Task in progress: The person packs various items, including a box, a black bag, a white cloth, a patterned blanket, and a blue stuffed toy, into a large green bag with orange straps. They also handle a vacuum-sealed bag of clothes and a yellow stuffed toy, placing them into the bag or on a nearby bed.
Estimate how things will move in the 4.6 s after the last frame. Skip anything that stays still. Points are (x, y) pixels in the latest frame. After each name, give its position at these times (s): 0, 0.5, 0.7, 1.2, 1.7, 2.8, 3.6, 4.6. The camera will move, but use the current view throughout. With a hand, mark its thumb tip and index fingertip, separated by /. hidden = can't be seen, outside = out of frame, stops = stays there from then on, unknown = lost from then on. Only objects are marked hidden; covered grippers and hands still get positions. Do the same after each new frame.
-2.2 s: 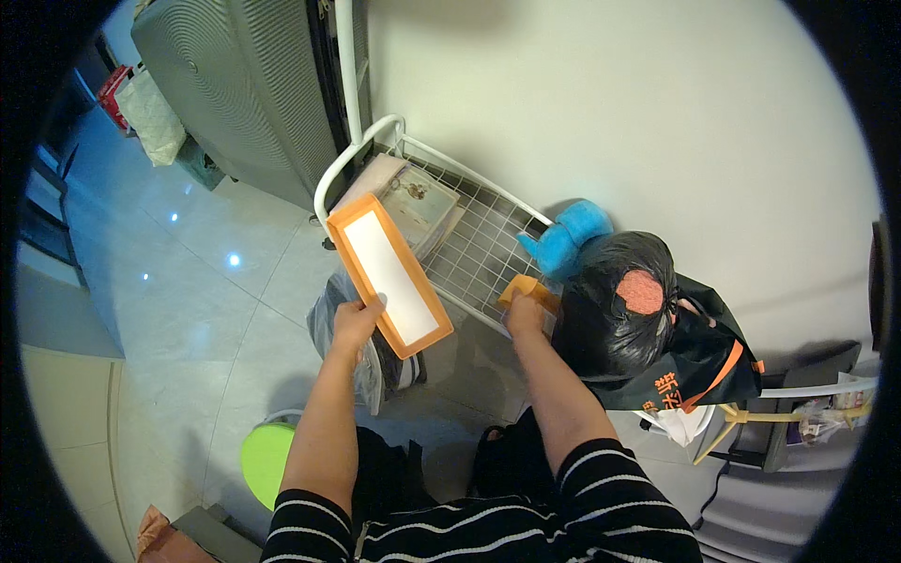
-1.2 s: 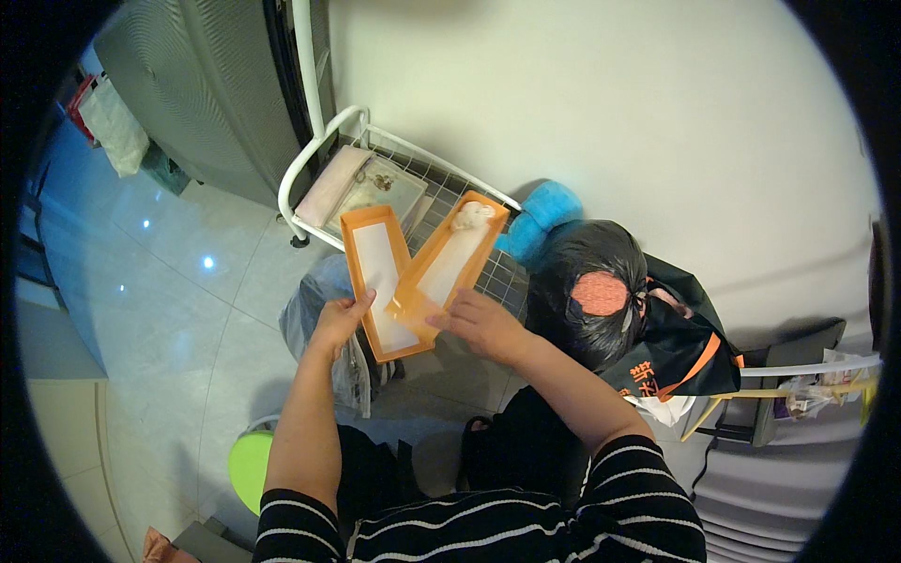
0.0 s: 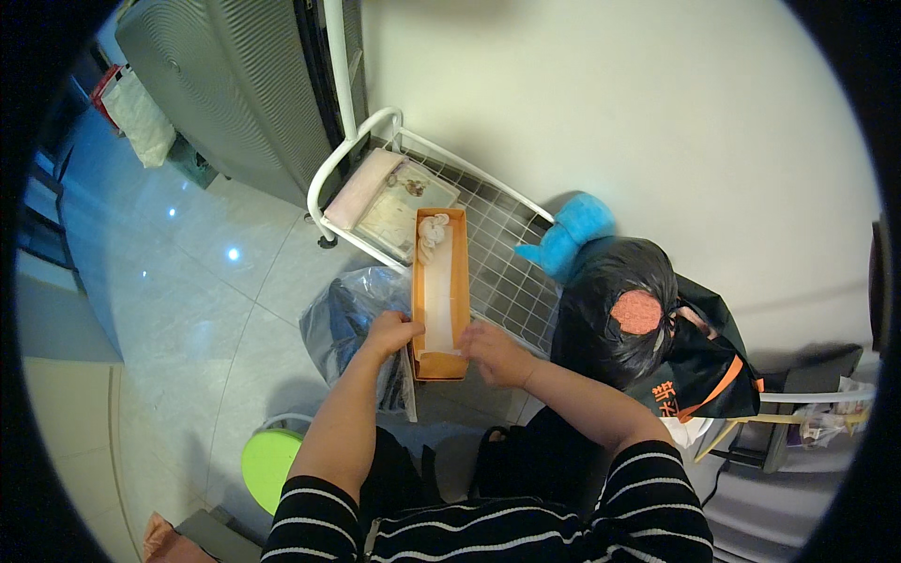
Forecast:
orange box tray with white base: (434, 366) (428, 362) (423, 339) (471, 272) (474, 267) (474, 267) (474, 267) (470, 297)
orange box holding white item: (441, 290) (443, 305) (449, 303) (486, 253) (491, 254) (491, 254) (491, 254) (478, 280)
pale pink pouch: (363, 189) (363, 189) (363, 189) (363, 189) (363, 189) (366, 184) (499, 253) (488, 282)
left hand: (427, 327)/(409, 329) (433, 324)/(412, 328) (435, 318)/(415, 326) (395, 321)/(397, 312) (426, 356)/(400, 321) (380, 347)/(381, 323) (386, 340)/(392, 312) (379, 343)/(388, 316)
right hand: (471, 355)/(466, 346) (463, 310)/(473, 299) (465, 309)/(473, 297) (519, 254)/(521, 245) (443, 255)/(439, 236) (346, 207)/(351, 215) (522, 294)/(535, 288) (518, 326)/(520, 271)

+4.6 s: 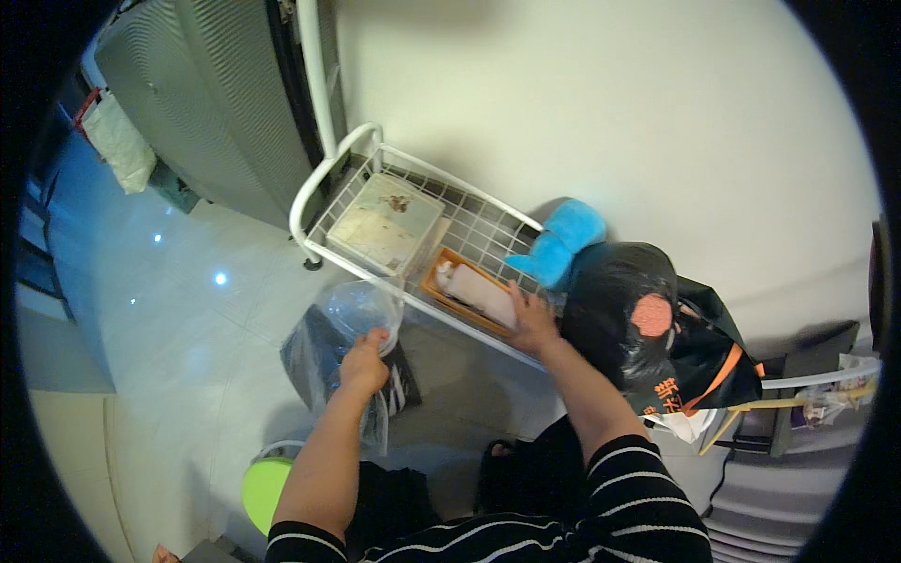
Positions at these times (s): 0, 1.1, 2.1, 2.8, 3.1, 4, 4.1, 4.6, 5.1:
orange box holding white item: (472, 294) (495, 300) (495, 300) (495, 300) (495, 300) hidden hidden hidden hidden
clear vacuum bag of clothes: (341, 352) (343, 349) (353, 354) (415, 399) stops
tied black plastic bag: (622, 314) (618, 301) (564, 210) (564, 210) (564, 210) (564, 210) (564, 210) (564, 210) hidden
green bag with orange straps: (711, 355) (711, 355) (677, 346) (692, 354) (689, 364) (689, 343) (688, 332) (559, 288) (591, 300)
pink checked blanket with white backing: (684, 424) (684, 424) (684, 424) (684, 424) (684, 424) (684, 424) (684, 424) (684, 424) (725, 385)
left hand: (374, 365)/(382, 336) (369, 358)/(381, 338) (359, 356)/(374, 335) (547, 354)/(539, 311) (625, 324)/(626, 289) (636, 246)/(630, 257) (634, 225)/(620, 233) (443, 174)/(422, 152) (502, 173)/(466, 140)
right hand: (515, 338)/(514, 283) (650, 265)/(665, 268) (604, 283)/(620, 248) (626, 420)/(636, 398) (609, 444)/(614, 421) (648, 310)/(661, 294) (620, 285)/(633, 267) (668, 359)/(701, 350) (745, 400)/(745, 398)

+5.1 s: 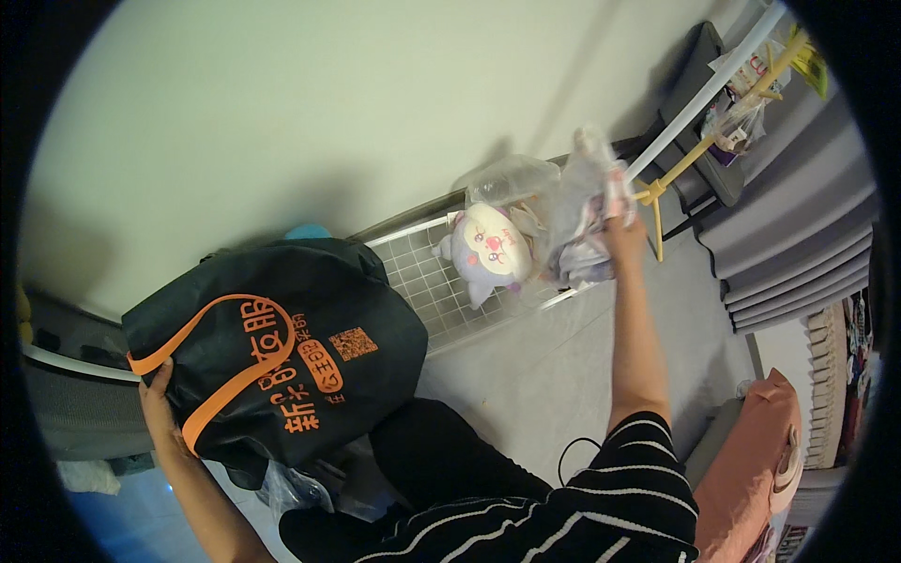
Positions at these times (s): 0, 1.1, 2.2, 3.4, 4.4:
green bag with orange straps: (277, 359) (263, 339) stops
pink checked blanket with white backing: (591, 208) (383, 316) (406, 287) (406, 287) (362, 296)
small white cloth: (529, 225) (529, 225) (548, 200) (399, 319) (388, 339)
left hand: (166, 356)/(153, 343) (268, 366)/(252, 322) (262, 328)/(255, 324) (339, 294)/(341, 277) (191, 408)/(158, 421)
right hand: (611, 216)/(613, 211) (401, 326)/(387, 289) (546, 216)/(552, 211) (445, 338)/(441, 335) (407, 337)/(381, 323)

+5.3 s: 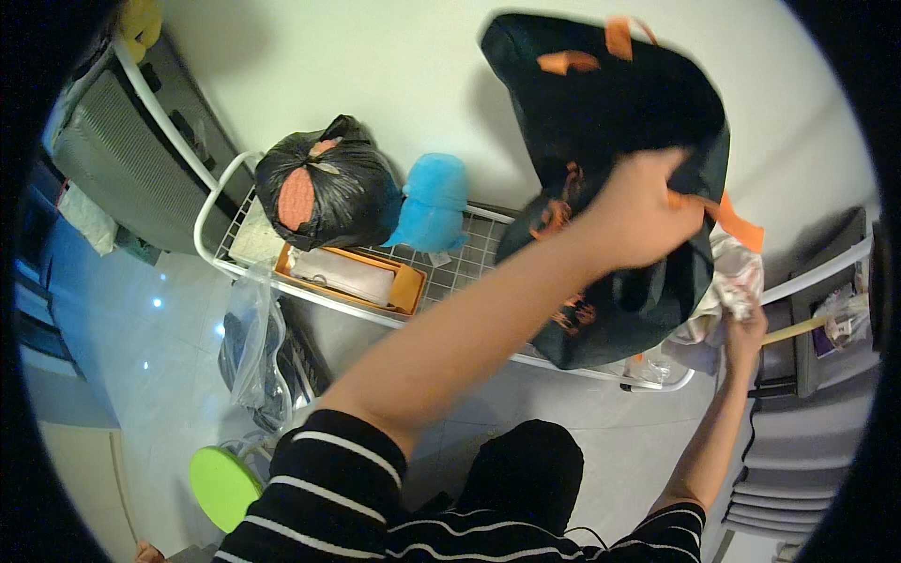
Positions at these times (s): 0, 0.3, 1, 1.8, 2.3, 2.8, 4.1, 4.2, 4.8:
green bag with orange straps: (612, 190) (578, 231) (539, 206) (510, 200) stops
pink checked blanket with white backing: (729, 281) (692, 284) (663, 295) stops
small white cloth: (738, 298) (678, 298) (536, 205) (384, 299) (378, 299) (370, 302) hidden hidden hidden
left hand: (700, 213)/(690, 187) (634, 300)/(600, 231) (486, 236)/(485, 230) (371, 280)/(377, 276) (358, 268)/(371, 274) (362, 311)/(371, 287) unknown
right hand: (726, 307)/(735, 286) (682, 310)/(691, 287) (543, 220)/(556, 205) (389, 289)/(406, 265) (374, 303)/(385, 255) (395, 304)/(396, 293) (179, 538)/(155, 522) (173, 536)/(148, 521) (428, 297)/(425, 246)

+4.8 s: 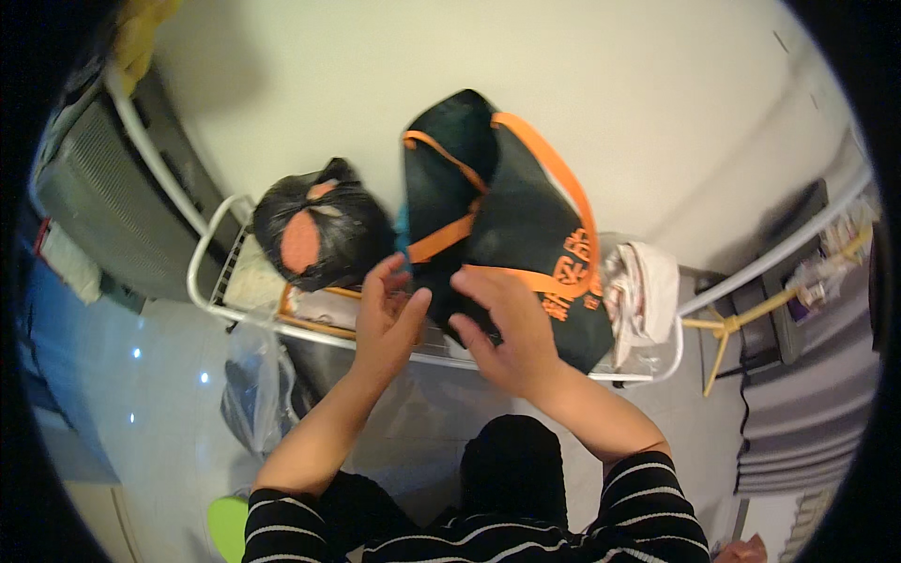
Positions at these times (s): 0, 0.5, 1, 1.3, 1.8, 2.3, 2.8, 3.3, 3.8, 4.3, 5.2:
green bag with orange straps: (504, 225) (494, 208) (480, 226) (433, 114) stops
pink checked blanket with white backing: (641, 296) (641, 296) (650, 294) (680, 269) (589, 258) (513, 283) (559, 340) (594, 323) (605, 252) (622, 275) (509, 273)
left hand: (422, 293)/(391, 258) (392, 181)/(385, 160) (403, 190)/(373, 170) (475, 231)/(427, 158) (529, 279)/(536, 262) (467, 256)/(480, 242) (515, 240)/(529, 240) (547, 235)/(556, 248) (404, 117)/(419, 136) (408, 136)/(412, 147) (335, 153)/(340, 164)
right hand: (460, 325)/(459, 282) (544, 248)/(591, 193) (626, 308)/(653, 284) (701, 287)/(709, 265) (562, 386)/(569, 326) (590, 297)/(612, 244) (637, 258)/(638, 256) (570, 302)/(567, 284) (759, 233)/(749, 226) (788, 170)/(776, 167) (611, 233)/(621, 207)

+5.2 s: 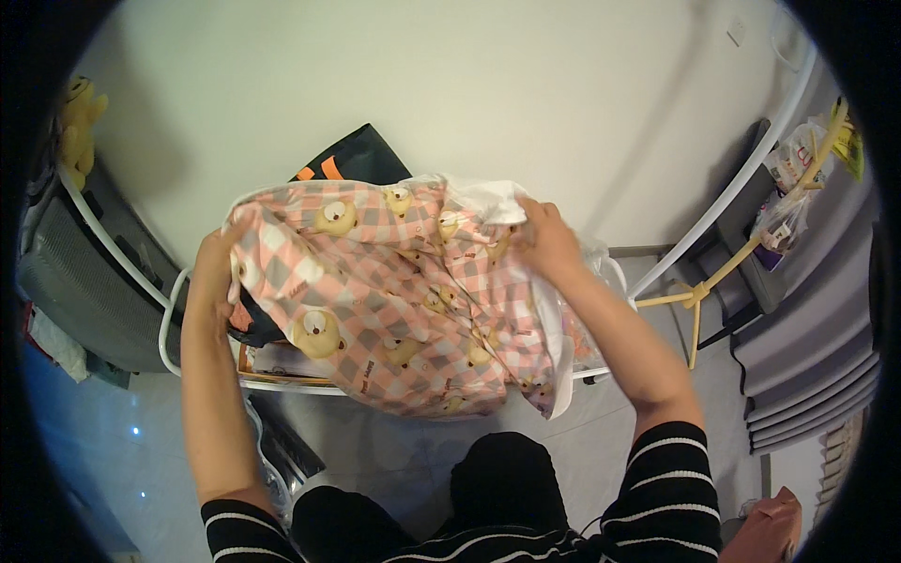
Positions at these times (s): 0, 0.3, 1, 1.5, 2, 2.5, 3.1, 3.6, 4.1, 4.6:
pink checked blanket with white backing: (408, 296) (435, 285) (379, 75) hidden hidden hidden hidden hidden hidden hidden
left hand: (240, 221)/(250, 228) (230, 276)/(210, 252) (230, 13)/(254, 44) unknown
right hand: (523, 232)/(529, 204) (634, 126)/(623, 144) outside unknown

